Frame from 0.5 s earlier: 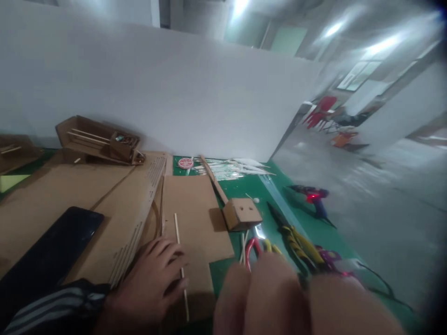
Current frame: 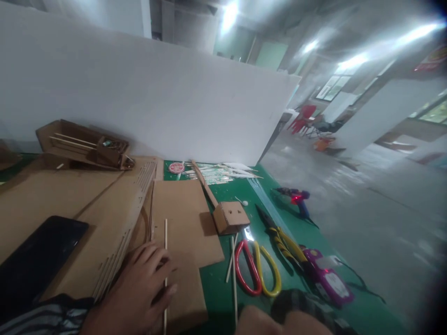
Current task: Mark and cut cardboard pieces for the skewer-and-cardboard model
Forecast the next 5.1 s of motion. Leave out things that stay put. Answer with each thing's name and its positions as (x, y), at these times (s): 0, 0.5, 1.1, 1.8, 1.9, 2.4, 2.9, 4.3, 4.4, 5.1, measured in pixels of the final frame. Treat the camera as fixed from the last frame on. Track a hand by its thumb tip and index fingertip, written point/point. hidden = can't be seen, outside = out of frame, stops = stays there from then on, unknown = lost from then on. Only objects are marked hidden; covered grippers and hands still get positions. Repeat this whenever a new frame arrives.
yellow patterned pencil: hidden (298, 288) (236, 278) (235, 285) (235, 285) (251, 249) (252, 242) (249, 240) (249, 240) (249, 248)
wooden skewer: (166, 274) (166, 234) (167, 203) (169, 198) (169, 199) (168, 199) (171, 201) (195, 267) (194, 265) (196, 273)

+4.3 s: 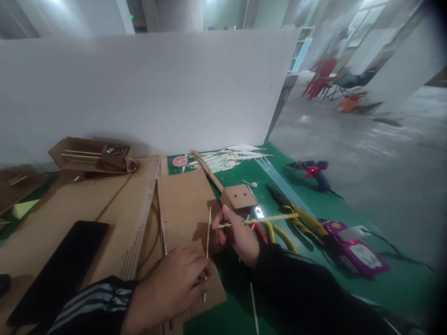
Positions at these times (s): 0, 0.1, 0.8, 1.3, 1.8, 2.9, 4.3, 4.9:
yellow patterned pencil: (256, 221) (256, 220) (256, 229) (257, 228) (255, 227) (259, 224) (274, 216) (248, 239)
wooden skewer: (207, 251) (207, 249) (208, 256) (209, 251) (210, 251) (210, 251) (207, 252) (185, 267)
notched cardboard sheet: (190, 230) (190, 230) (190, 230) (190, 230) (190, 230) (190, 230) (190, 230) (168, 243)
left hand: (207, 282)/(205, 279) (210, 283)/(209, 281) (215, 285)/(223, 287) (212, 279)/(222, 280) (214, 278)/(224, 279) (214, 277)/(225, 280) (212, 277)/(219, 283) (187, 296)/(190, 302)
right hand: (222, 204)/(215, 227) (222, 203)/(215, 227) (213, 212)/(210, 229) (213, 212)/(210, 229) (213, 212)/(209, 230) (219, 206)/(213, 225) (238, 195)/(230, 211) (210, 213)/(202, 221)

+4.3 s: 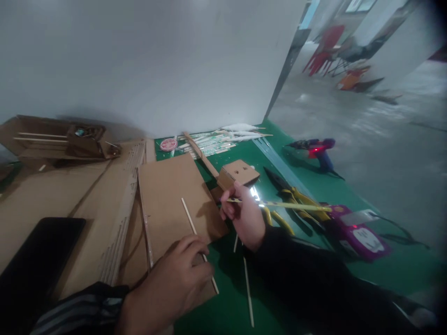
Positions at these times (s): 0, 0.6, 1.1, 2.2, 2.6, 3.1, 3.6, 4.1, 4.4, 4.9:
yellow patterned pencil: (276, 204) (245, 233) (248, 232) (244, 229) (243, 225) (251, 224) (205, 161) stops
wooden skewer: (199, 244) (175, 263) (193, 229) stops
notched cardboard sheet: (178, 218) (153, 238) (151, 226) stops
left hand: (204, 271)/(212, 277) (176, 293)/(180, 301) (197, 256)/(200, 257) (199, 250)/(203, 254) (197, 251)/(204, 255) stops
right hand: (234, 181)/(224, 199) (200, 204)/(192, 212) (201, 204)/(191, 214) (201, 203)/(192, 215) (201, 202)/(192, 215) (203, 196)/(197, 212) (180, 159)/(183, 177) (179, 166)/(186, 178) (178, 168)/(184, 177) (179, 169)/(182, 174)

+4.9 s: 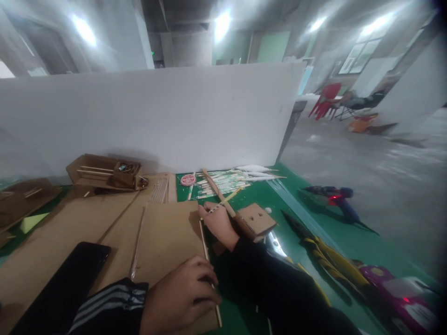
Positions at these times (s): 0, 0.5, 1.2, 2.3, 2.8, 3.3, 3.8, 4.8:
yellow patterned pencil: (224, 201) (223, 202) (222, 202) (226, 230) (242, 317) outside stops
wooden skewer: (210, 270) (210, 270) (210, 271) (211, 274) (208, 272) (186, 271) (143, 285) (146, 283)
small cardboard box with two holes: (255, 222) (255, 222) (255, 222) (255, 222) (255, 222) (251, 223) (214, 275) (213, 275)
left hand: (218, 303)/(224, 306) (218, 304)/(224, 307) (218, 304)/(224, 305) (217, 305)/(224, 308) (217, 303)/(222, 307) (210, 295)/(212, 299) (174, 281)/(173, 290) (176, 283)/(176, 291)
right hand: (197, 205)/(199, 210) (196, 205)/(199, 208) (196, 205)/(199, 209) (194, 207)/(196, 221) (250, 275)/(229, 265) (249, 228)/(262, 204) (231, 300)/(215, 237) (222, 305)/(212, 245)

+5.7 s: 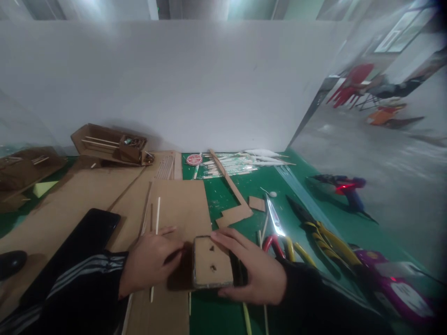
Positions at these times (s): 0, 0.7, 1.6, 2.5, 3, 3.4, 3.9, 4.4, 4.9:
small cardboard box with two holes: (212, 262) (207, 268) stops
left hand: (179, 249)/(182, 257) (178, 252)/(190, 247) (183, 292)/(189, 251) (178, 282)/(191, 235) (177, 242)/(187, 242) (178, 243)/(186, 244) stops
right hand: (222, 298)/(211, 233) (217, 307)/(204, 237) (240, 269)/(213, 238) (223, 302)/(208, 237) (223, 302)/(207, 236) (223, 301)/(208, 236) (224, 303)/(207, 238) stops

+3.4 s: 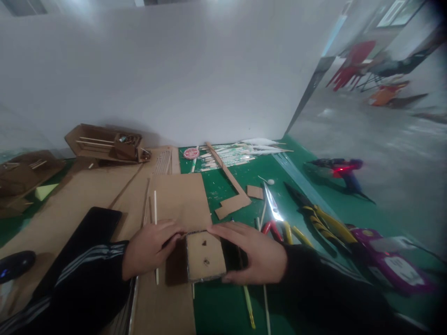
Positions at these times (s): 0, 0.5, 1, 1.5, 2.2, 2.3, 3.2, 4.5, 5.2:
small cardboard box with two holes: (205, 256) (206, 256) (206, 257) (206, 256) (206, 256) (206, 256) (206, 257) (246, 187) (247, 184)
right hand: (224, 284)/(207, 226) (225, 285)/(207, 227) (226, 286)/(206, 227) (226, 287)/(206, 227) (225, 287)/(207, 228) (225, 287)/(207, 227) (225, 285)/(209, 226) (247, 194)/(259, 174) (252, 190)/(266, 171)

